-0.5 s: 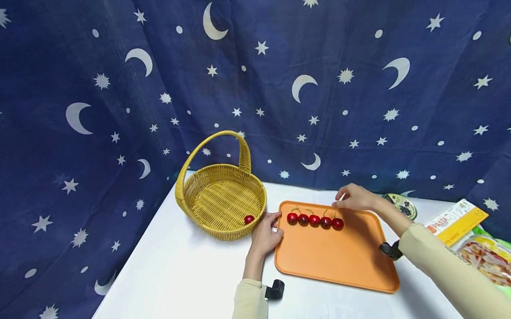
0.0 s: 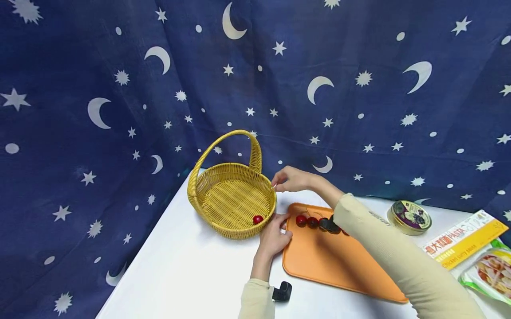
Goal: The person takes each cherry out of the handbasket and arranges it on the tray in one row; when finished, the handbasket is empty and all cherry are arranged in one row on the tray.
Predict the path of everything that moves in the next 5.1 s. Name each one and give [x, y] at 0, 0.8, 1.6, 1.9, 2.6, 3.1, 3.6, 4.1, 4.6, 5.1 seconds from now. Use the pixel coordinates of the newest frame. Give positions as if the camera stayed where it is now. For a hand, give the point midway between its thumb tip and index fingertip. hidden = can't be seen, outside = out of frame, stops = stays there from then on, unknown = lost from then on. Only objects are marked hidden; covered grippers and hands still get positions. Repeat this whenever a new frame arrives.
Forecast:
red cherry: [258, 220] [258, 220] [255, 221] [255, 221] [274, 199] [338, 201] [364, 224] [363, 230] stops
right hand: [276, 190] [243, 209] [257, 220] [258, 221] [273, 198] [338, 201] [367, 227] [365, 233] stops

